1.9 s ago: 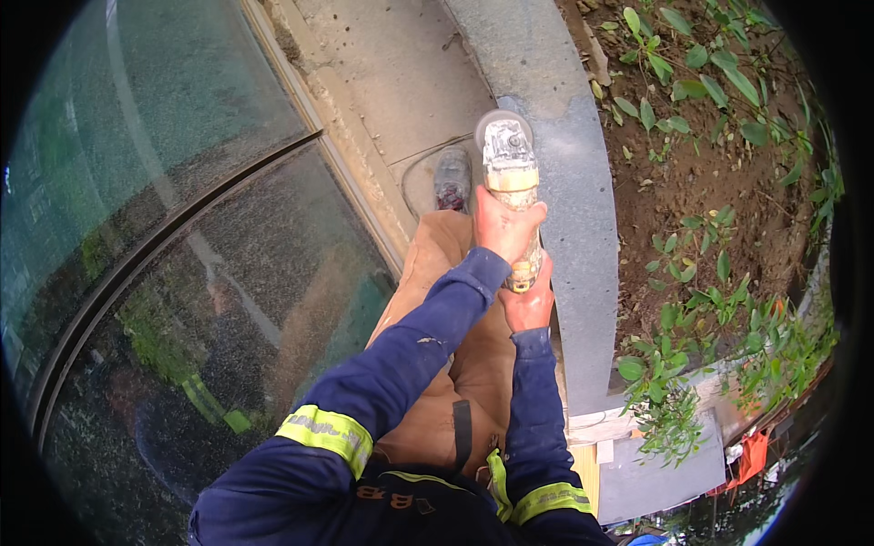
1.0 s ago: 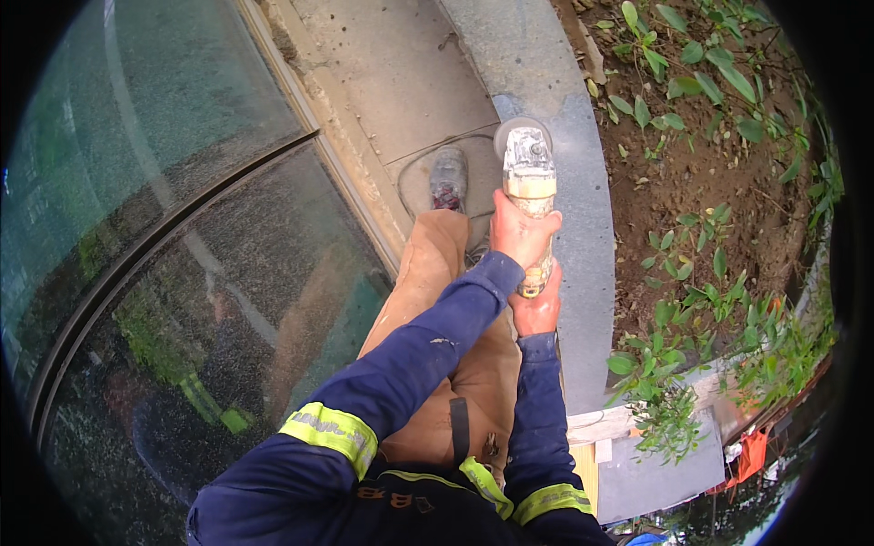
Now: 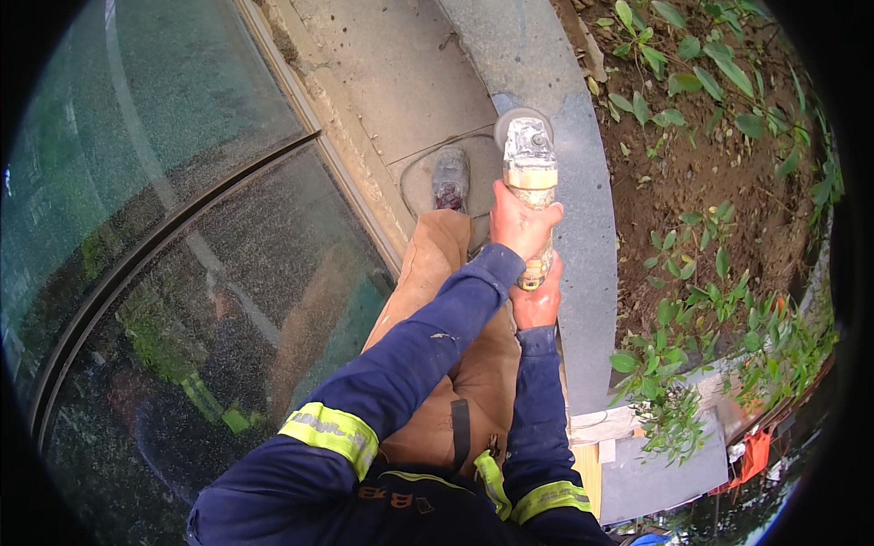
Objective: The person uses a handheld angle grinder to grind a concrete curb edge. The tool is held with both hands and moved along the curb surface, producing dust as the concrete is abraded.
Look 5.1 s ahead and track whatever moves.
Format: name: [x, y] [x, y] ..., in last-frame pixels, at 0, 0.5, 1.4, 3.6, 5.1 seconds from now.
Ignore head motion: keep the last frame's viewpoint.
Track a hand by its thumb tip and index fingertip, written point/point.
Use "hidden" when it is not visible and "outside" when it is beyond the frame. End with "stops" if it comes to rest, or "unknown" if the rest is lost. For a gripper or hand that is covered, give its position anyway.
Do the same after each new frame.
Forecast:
dusty yellow angle grinder: [531, 194] [542, 204] [523, 220] [538, 211] [558, 218]
left hand: [555, 206]/[516, 186] [563, 217]/[525, 196] [547, 233]/[512, 213] [561, 226]/[523, 205] [576, 234]/[537, 211]
right hand: [514, 281]/[552, 249] [512, 282]/[555, 255] [507, 298]/[545, 267] [513, 293]/[554, 264] [520, 296]/[562, 270]

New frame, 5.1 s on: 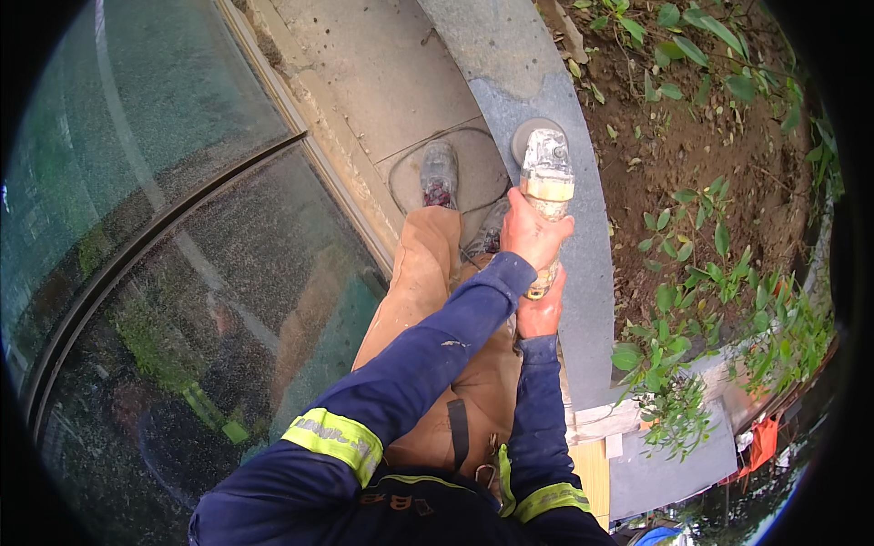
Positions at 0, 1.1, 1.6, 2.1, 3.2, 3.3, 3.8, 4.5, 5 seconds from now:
dusty yellow angle grinder: [548, 205] [556, 202] [555, 202] [555, 209] [551, 205] [560, 200] [555, 205] [554, 187] [550, 183]
left hand: [566, 219]/[526, 198] [576, 216]/[536, 194] [574, 216]/[534, 194] [577, 223]/[537, 201] [575, 217]/[534, 194] [582, 214]/[541, 191] [577, 217]/[537, 194] [578, 202]/[537, 180] [574, 198]/[533, 176]

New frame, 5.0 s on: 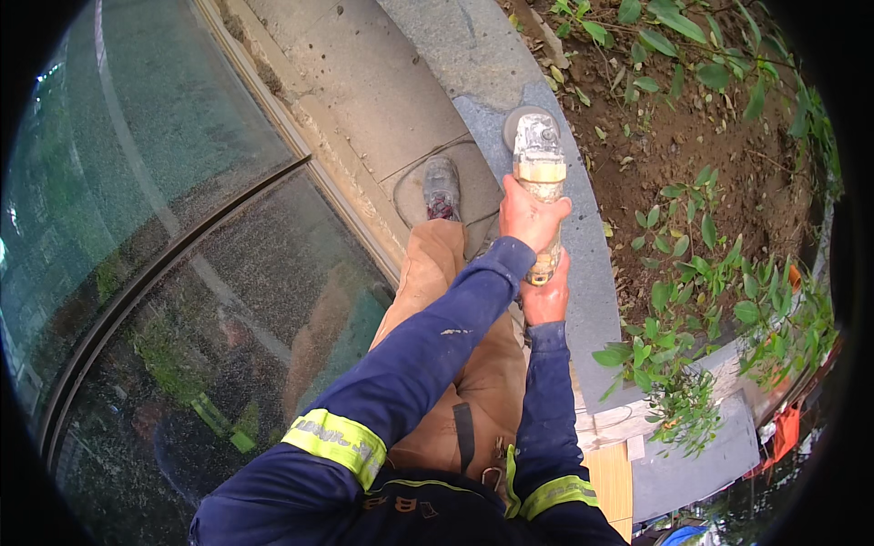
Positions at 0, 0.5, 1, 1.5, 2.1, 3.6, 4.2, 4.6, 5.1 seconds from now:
dusty yellow angle grinder: [541, 188] [536, 182] [529, 184] [528, 191] [521, 201] [524, 200] [515, 202] stops
left hand: [563, 201]/[523, 183] [560, 195]/[520, 177] [556, 194]/[514, 177] [554, 200]/[514, 183] [548, 209]/[509, 194] [549, 209]/[508, 192] [538, 209]/[500, 193] stops
right hand: [518, 278]/[558, 246] [520, 275]/[557, 241] [517, 274]/[552, 240] [513, 278]/[550, 245] [512, 286]/[548, 252] [512, 285]/[547, 251] [505, 286]/[540, 251] stops

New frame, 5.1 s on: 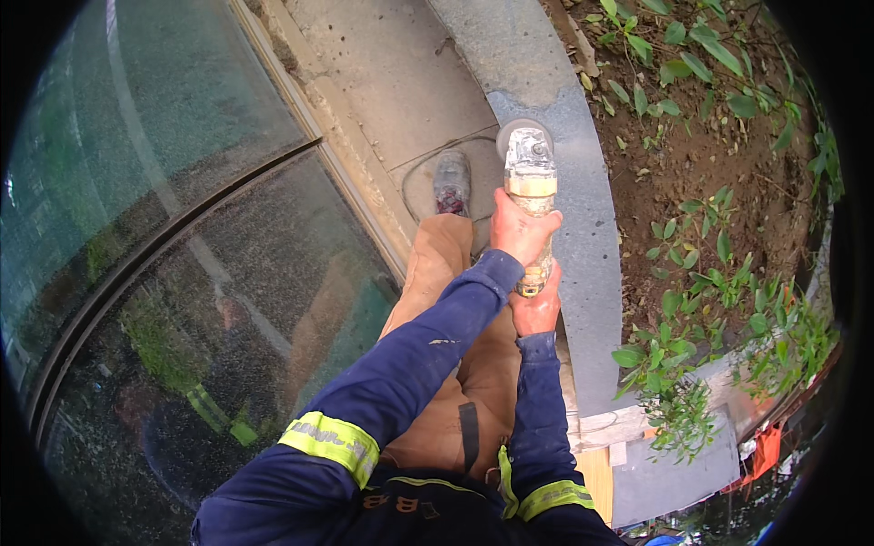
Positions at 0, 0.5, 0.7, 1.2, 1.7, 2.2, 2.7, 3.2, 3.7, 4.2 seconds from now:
dusty yellow angle grinder: [531, 203] [526, 200] [525, 192] [521, 195] [519, 197] [528, 208] [528, 208] [529, 206] [542, 203] [551, 205]
left hand: [556, 212]/[517, 192] [550, 211]/[513, 191] [550, 203]/[512, 183] [547, 206]/[508, 185] [543, 207]/[505, 187] [551, 215]/[514, 197] [554, 218]/[516, 197] [555, 214]/[518, 195] [570, 213]/[531, 192] [574, 216]/[537, 195]

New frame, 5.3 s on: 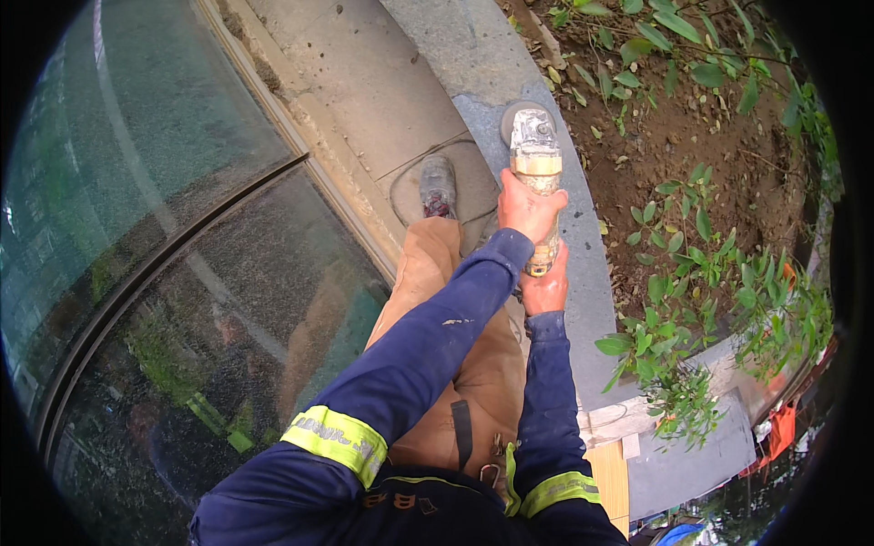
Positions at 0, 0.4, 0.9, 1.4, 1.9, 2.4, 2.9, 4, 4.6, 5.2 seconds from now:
dusty yellow angle grinder: [537, 183] [541, 188] [540, 188] [536, 183] [527, 185] [512, 195] [511, 196] [512, 187] [511, 193] [516, 187]
left hand: [560, 194]/[521, 176] [562, 197]/[523, 180] [562, 198]/[522, 180] [560, 195]/[521, 178] [552, 196]/[514, 179] [540, 201]/[503, 187] [537, 203]/[500, 188] [538, 194]/[500, 179] stops
right hand: [519, 269]/[556, 238] [522, 273]/[558, 242] [523, 275]/[558, 243] [523, 273]/[558, 239] [517, 274]/[551, 240] [509, 280]/[542, 245] [506, 282]/[538, 247] [508, 275]/[540, 238] stops

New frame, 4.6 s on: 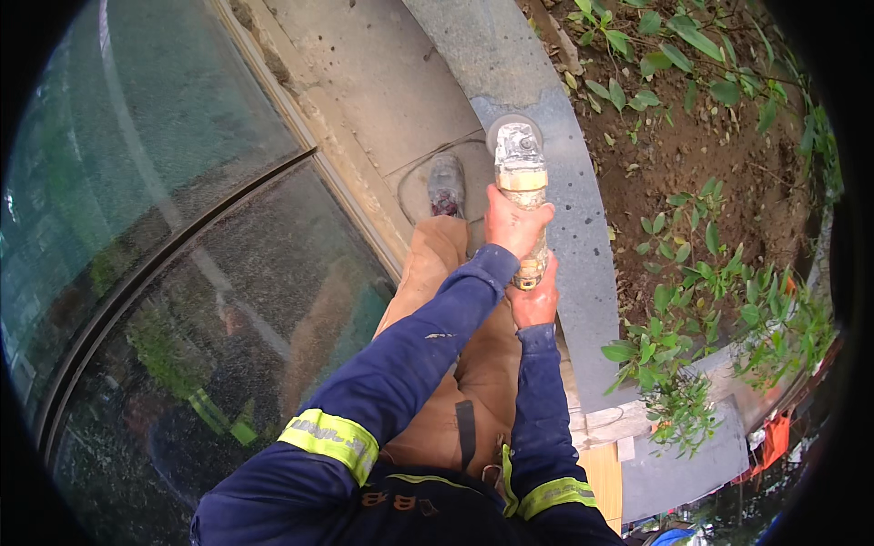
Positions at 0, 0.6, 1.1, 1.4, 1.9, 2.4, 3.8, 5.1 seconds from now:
dusty yellow angle grinder: [523, 197] [528, 190] [530, 190] [531, 193] [529, 195] [524, 188] [509, 185] [538, 184]
left hand: [548, 204]/[511, 186] [552, 201]/[514, 181] [554, 201]/[516, 183] [554, 203]/[516, 185] [553, 205]/[515, 186] [550, 199]/[510, 180] [538, 194]/[500, 177] [563, 195]/[526, 175]

